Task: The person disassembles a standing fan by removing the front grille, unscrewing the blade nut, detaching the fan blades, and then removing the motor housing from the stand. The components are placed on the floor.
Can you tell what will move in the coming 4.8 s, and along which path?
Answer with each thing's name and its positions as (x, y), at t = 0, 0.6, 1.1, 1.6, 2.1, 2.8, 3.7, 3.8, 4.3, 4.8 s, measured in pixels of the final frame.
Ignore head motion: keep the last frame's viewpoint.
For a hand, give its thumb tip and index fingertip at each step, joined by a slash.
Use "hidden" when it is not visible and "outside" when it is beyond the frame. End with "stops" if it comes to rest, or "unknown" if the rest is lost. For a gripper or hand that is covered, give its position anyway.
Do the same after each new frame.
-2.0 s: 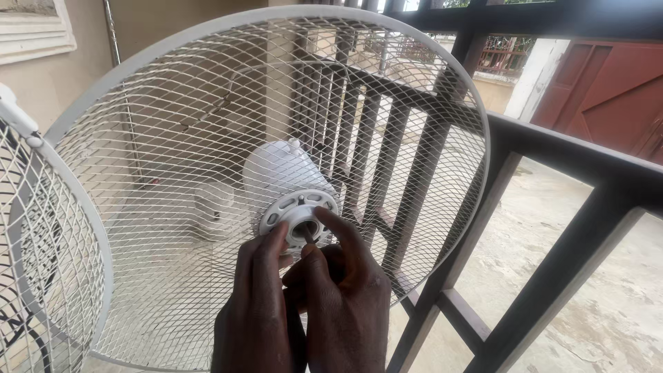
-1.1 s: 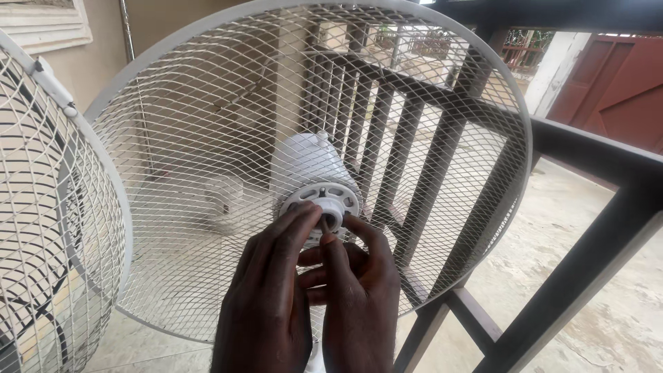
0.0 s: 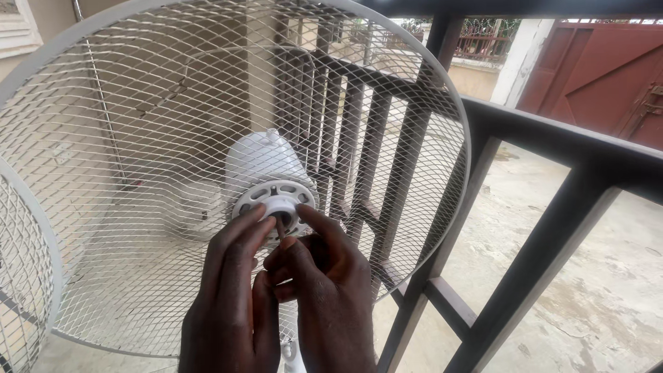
left hand: (261, 273)/(265, 221) (288, 278)/(258, 208) (282, 285)/(268, 207) (293, 283)/(257, 217) (265, 284)/(241, 209) (300, 282)/(240, 213) (265, 277)/(252, 209) (271, 273)/(250, 206) (288, 279)/(242, 207) (264, 278)/(256, 215)
right hand: (289, 237)/(299, 211) (294, 250)/(294, 212) (288, 237)/(288, 213) (281, 246)/(282, 207) (276, 233)/(314, 191) (285, 251)/(294, 206) (276, 252)/(304, 199) (273, 255)/(302, 196) (275, 266)/(304, 185) (312, 256)/(320, 203)

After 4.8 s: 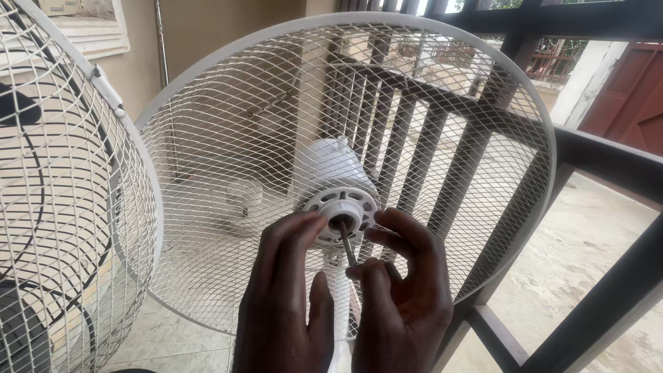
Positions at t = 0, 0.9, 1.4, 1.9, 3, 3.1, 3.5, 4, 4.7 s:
white plastic ring nut: (342, 218) (336, 219) (334, 220) (337, 224) (360, 226) (354, 229) (353, 231) (341, 227) (338, 225)
left hand: (321, 281)/(321, 220) (330, 285)/(307, 211) (329, 284)/(306, 207) (320, 282)/(308, 212) (324, 309)/(316, 215) (322, 309)/(314, 217) (320, 288)/(320, 220) (316, 290)/(312, 210) (309, 290)/(316, 218)
right hand: (372, 265)/(383, 215) (356, 268)/(353, 211) (355, 276)/(356, 209) (365, 248)/(360, 224) (345, 223)/(378, 226) (334, 229)/(366, 225) (333, 249)/(340, 240) (329, 248)/(343, 230) (336, 245)/(352, 226)

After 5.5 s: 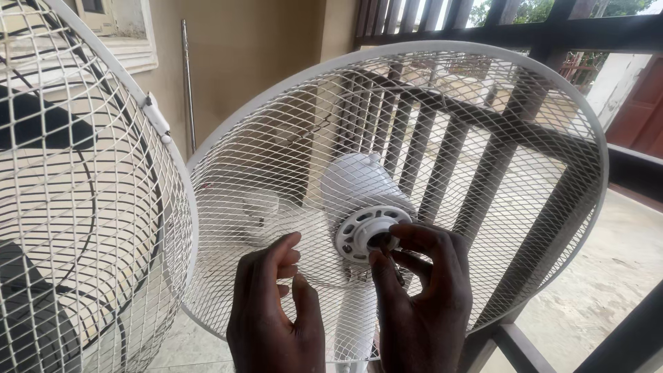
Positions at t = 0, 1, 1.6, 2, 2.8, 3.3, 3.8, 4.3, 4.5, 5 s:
left hand: (301, 279)/(291, 229) (349, 288)/(369, 241) (376, 296)/(349, 228) (347, 294)/(346, 231) (338, 293)/(340, 230) (336, 293)/(338, 232) (349, 296)/(352, 231) (353, 296)/(356, 231) (343, 296)/(340, 235) (351, 298)/(352, 235)
right hand: (375, 251)/(392, 235) (373, 248)/(388, 225) (362, 265)/(359, 243) (407, 259)/(405, 244) (414, 269)/(410, 234) (401, 270)/(395, 235) (400, 269)/(395, 243) (394, 277)/(390, 238) (399, 270)/(397, 231) (400, 272)/(399, 240)

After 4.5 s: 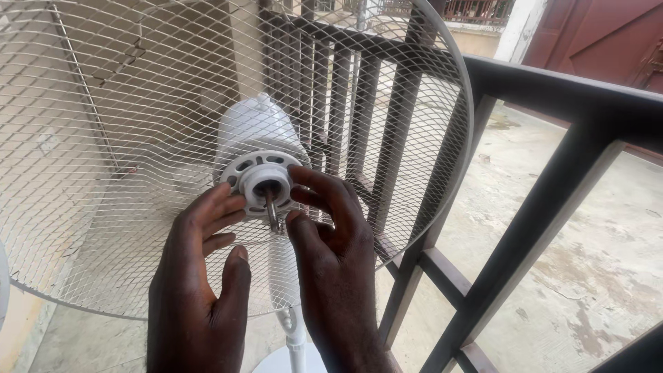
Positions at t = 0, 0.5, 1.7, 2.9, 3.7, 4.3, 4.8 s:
white plastic ring nut: (266, 188) (268, 187) (264, 189) (271, 215) (280, 222) (288, 227) (229, 242)
left hand: (240, 250)/(225, 188) (244, 250)/(232, 184) (235, 252)/(209, 185) (234, 255)/(235, 210) (231, 248)/(231, 209) (239, 236)/(249, 213) (193, 240)/(212, 227)
right hand: (290, 211)/(285, 173) (291, 214)/(291, 182) (296, 223)/(287, 179) (245, 237)/(266, 206) (273, 241)/(279, 199) (319, 223)/(292, 187) (262, 252)/(243, 208)

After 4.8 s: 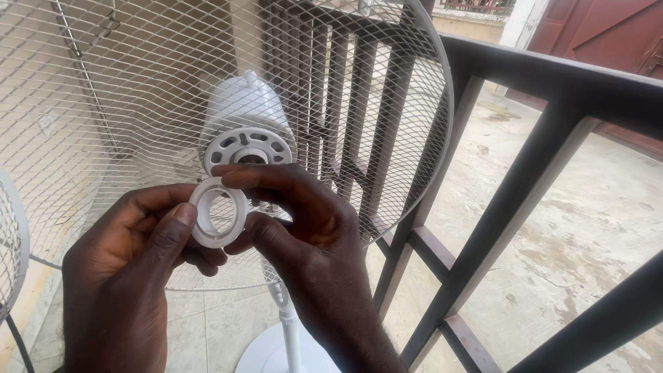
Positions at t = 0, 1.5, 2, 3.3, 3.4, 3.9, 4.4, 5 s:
white plastic ring nut: (218, 212) outside outside hidden hidden hidden hidden hidden
left hand: (183, 211)/(202, 201) outside outside (220, 308)/(232, 296) (211, 292)/(220, 275) (254, 236)/(228, 186) (256, 240)/(232, 180) (246, 236)/(238, 177)
right hand: (246, 219)/(230, 178) outside outside (237, 275)/(222, 253) (260, 247)/(248, 227) (261, 219)/(267, 176) (258, 233)/(262, 168) (256, 231)/(250, 175)

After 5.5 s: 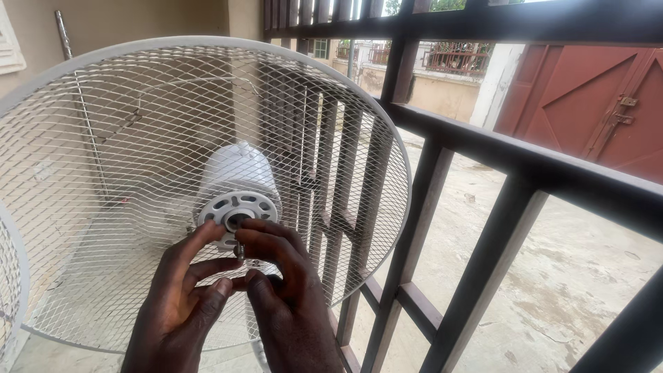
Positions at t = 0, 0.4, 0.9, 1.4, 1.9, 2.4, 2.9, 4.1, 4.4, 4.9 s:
white wire mesh rear fan grille: (207, 192) (207, 192) (207, 192) (207, 192) (207, 192) (207, 192) (207, 192) (227, 201) (234, 196) (239, 190)
left hand: (224, 283)/(213, 227) (221, 281)/(214, 225) (59, 286)/(163, 309) (104, 255)/(161, 219) (49, 265)/(150, 270) (86, 274)/(118, 258) (77, 314)/(88, 313) (114, 329)/(121, 338) (122, 325)/(128, 320) (125, 324)/(130, 300)
right hand: (252, 280)/(232, 238) (257, 274)/(254, 220) (337, 235)/(305, 269) (332, 239)/(289, 221) (379, 239)/(316, 260) (435, 229)/(417, 219) (405, 242)/(417, 219) (386, 246)/(379, 243) (376, 262)/(367, 250) (373, 272)/(360, 262)

